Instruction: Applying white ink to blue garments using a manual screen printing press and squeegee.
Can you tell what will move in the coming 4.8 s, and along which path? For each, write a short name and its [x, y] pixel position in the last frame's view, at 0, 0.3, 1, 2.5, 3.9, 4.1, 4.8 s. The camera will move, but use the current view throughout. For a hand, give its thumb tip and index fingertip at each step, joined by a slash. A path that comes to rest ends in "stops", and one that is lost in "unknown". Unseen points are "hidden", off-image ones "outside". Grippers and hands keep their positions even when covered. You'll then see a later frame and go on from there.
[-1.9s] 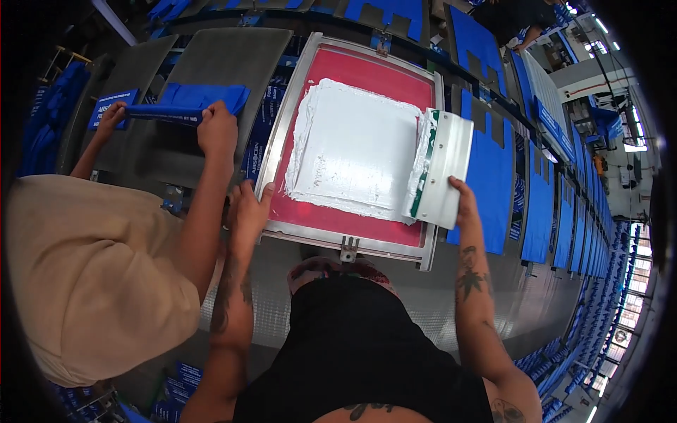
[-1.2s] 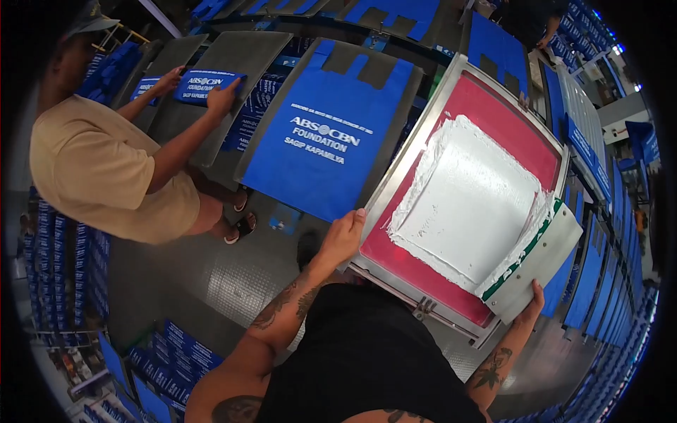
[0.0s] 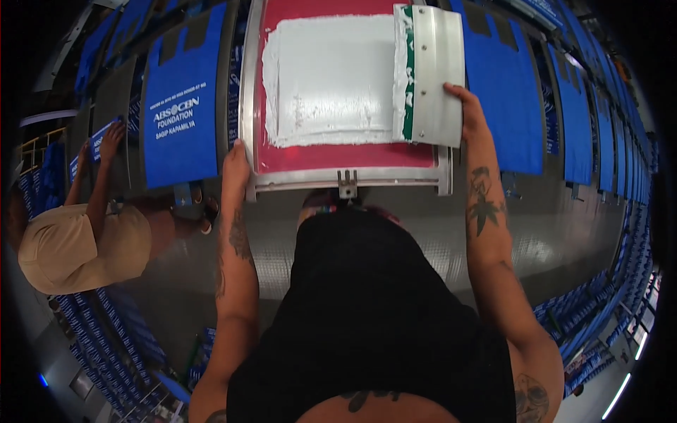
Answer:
metal squeegee with green blade: [433, 76] [433, 87] [438, 87] [344, 134] [332, 15] [323, 32] outside
left hand: [238, 139]/[246, 149] [241, 146]/[248, 153] [247, 156]/[258, 163] [288, 148]/[297, 136] [296, 32]/[291, 14] [331, 196]/[329, 219] [350, 195]/[361, 213]
right hand: [446, 85]/[433, 87] [448, 97]/[437, 99] [451, 98]/[440, 99] [403, 148]/[397, 136] [379, 20]/[375, 9] [372, 30]/[366, 18] outside

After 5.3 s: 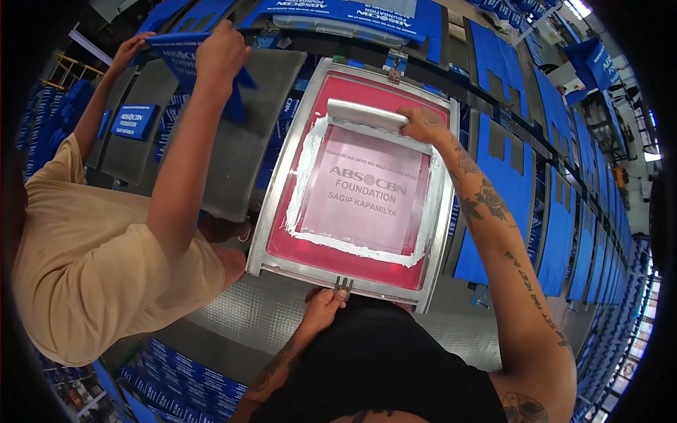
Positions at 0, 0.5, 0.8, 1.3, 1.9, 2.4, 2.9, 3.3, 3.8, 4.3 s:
aluminum printing screen with red mesh: [362, 178] [366, 180] [370, 185] [372, 181] [379, 190] [374, 190] [376, 182] stops
metal squeegee with green blade: [379, 118] [351, 256] [384, 211] [444, 215] [450, 218] [444, 216] [447, 225] [394, 149] [365, 248] [383, 162]
left hand: [343, 291]/[344, 299] [347, 289]/[346, 301] [296, 233]/[293, 235] [251, 209]/[256, 212] [269, 205]/[272, 212] [272, 208]/[272, 211] [280, 219]/[283, 223] [289, 194]/[279, 184] [314, 249]/[329, 234] [344, 156]/[344, 149]
right hand: [403, 131]/[400, 116] [377, 278]/[369, 261] [409, 237]/[418, 225] [452, 230]/[444, 223] [456, 230]/[449, 225] [450, 226]/[442, 224] [457, 239]/[450, 234] [423, 176]/[427, 158] [405, 271]/[407, 257] [417, 180]/[421, 173]

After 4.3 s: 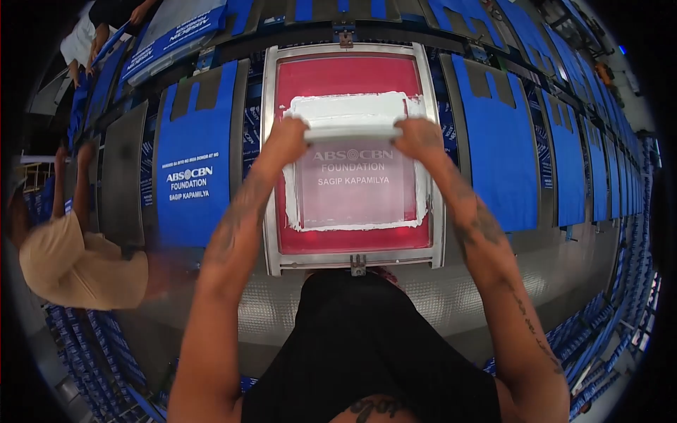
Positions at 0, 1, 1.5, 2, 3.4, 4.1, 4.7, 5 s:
aluminum printing screen with red mesh: [352, 157] [352, 157] [352, 157] [349, 156] [355, 156] [360, 165] [367, 168] [373, 166]
metal squeegee with green blade: [352, 132] [351, 127] [346, 86] [341, 86] [357, 246] [441, 174] [446, 166] [446, 163]
left hand: [308, 141]/[306, 134] [308, 136]/[305, 127] [303, 98]/[299, 83] [356, 268]/[362, 282] [369, 273]/[364, 289] [258, 234]/[262, 233] [269, 221]/[275, 229] [279, 216]/[282, 218]
right hand: [397, 139]/[398, 129] [398, 132]/[397, 125] [388, 92]/[383, 78] [381, 90]/[369, 74] [391, 258]/[380, 243] [455, 184]/[445, 182] [456, 176]/[446, 174] [455, 170]/[444, 169]

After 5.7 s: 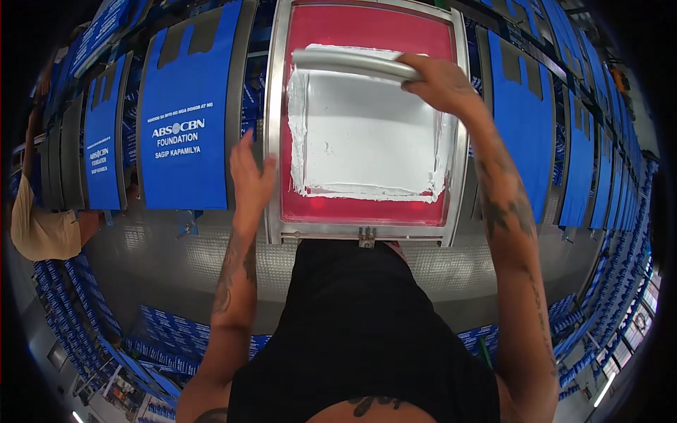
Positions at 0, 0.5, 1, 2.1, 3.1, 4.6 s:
metal squeegee with green blade: [360, 66] [372, 214] [369, 116] [374, 55] [362, 36] [387, 170]
left hand: [273, 154]/[250, 132] [306, 226]/[322, 207] [308, 121]/[313, 113] [320, 59]/[321, 47] [358, 237]/[353, 252] [361, 257]/[348, 258]
right hand: [410, 85]/[402, 67] [424, 229]/[423, 209] [421, 134]/[422, 122] [423, 68]/[425, 56] [391, 40]/[384, 26] [423, 202]/[425, 179]

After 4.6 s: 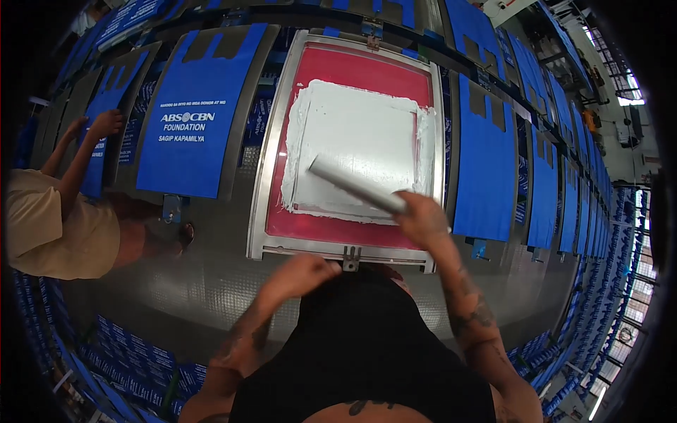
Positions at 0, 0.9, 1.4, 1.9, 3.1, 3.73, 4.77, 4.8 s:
aluminum printing screen with red mesh: [355, 148] [367, 157] [361, 158] [350, 153] [355, 148] stops
metal squeegee with green blade: [365, 187] [443, 170] [438, 164] [429, 165] [359, 185] [363, 143] [372, 90] [373, 90]
left hand: [338, 268]/[324, 272] [255, 195]/[254, 206] [254, 193]/[253, 203] [262, 199]/[263, 203] [306, 188]/[316, 177] [310, 145]/[315, 137] [329, 85]/[329, 72] [328, 86]/[329, 72]
right hand: [396, 216]/[398, 196] [453, 181]/[440, 178] [446, 174]/[433, 173] [433, 180]/[427, 177] [400, 201]/[399, 190] [400, 163]/[398, 153] [410, 103]/[408, 90] [408, 103]/[405, 91]

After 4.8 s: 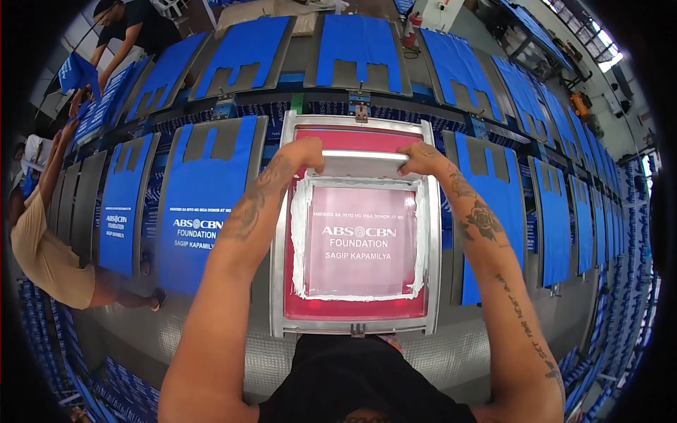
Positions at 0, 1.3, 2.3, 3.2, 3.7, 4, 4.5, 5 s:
aluminum printing screen with red mesh: [357, 225] [353, 229] [352, 238] [410, 235] [414, 239] [412, 240] [410, 233] [410, 233]
metal squeegee with green blade: [364, 164] [354, 155] [436, 235] [466, 235] [465, 235] [466, 238] [406, 189] [411, 292]
left hand: [317, 167]/[317, 151] [356, 334]/[361, 347] [261, 290]/[251, 286] [317, 270]/[317, 275] [320, 265]/[320, 270] [321, 270]/[321, 274] [344, 251]/[325, 232] [370, 301]/[381, 288]
right hand: [402, 172]/[398, 157] [377, 161]/[370, 145] [438, 251]/[436, 243] [474, 244]/[466, 238] [471, 241]/[462, 240] [472, 245]/[463, 245] [432, 200]/[430, 188] [446, 298]/[445, 287]

